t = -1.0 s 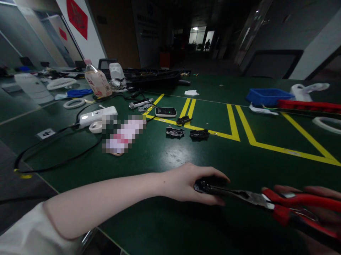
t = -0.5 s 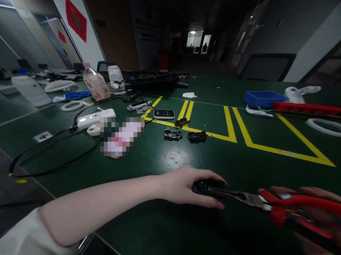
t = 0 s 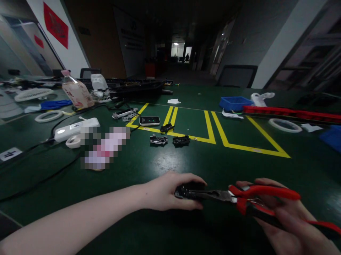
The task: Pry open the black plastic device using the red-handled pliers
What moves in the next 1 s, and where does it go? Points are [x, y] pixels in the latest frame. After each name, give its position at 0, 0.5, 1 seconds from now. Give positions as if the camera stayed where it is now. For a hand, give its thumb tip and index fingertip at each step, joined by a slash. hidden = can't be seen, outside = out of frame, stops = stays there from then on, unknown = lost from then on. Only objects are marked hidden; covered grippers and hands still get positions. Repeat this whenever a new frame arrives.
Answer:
red-handled needle-nose pliers: hidden [248, 207] [241, 197]

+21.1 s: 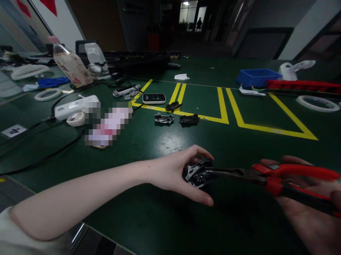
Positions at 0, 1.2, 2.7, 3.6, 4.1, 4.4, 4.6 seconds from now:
red-handled needle-nose pliers: [273, 180] [267, 186] [263, 193] [258, 184] [259, 185] stops
left hand: [207, 207]/[213, 159] [207, 213]/[214, 165] [199, 201]/[219, 171] [205, 201]/[225, 176] [206, 202]/[226, 172] [202, 197]/[219, 165] [199, 199]/[216, 167]
right hand: [323, 180]/[290, 165] [313, 186]/[284, 175] [311, 212]/[305, 173] [300, 183]/[279, 168] unknown

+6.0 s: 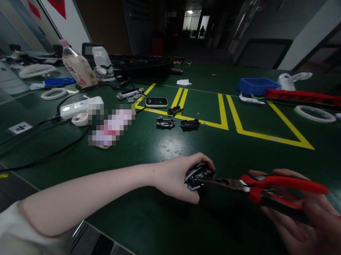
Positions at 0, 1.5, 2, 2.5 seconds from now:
red-handled needle-nose pliers: [256, 189] [258, 193] [261, 202] [256, 190]
right hand: [289, 187]/[278, 174] [295, 194]/[282, 177] [316, 227]/[305, 184] [285, 193]/[276, 169]

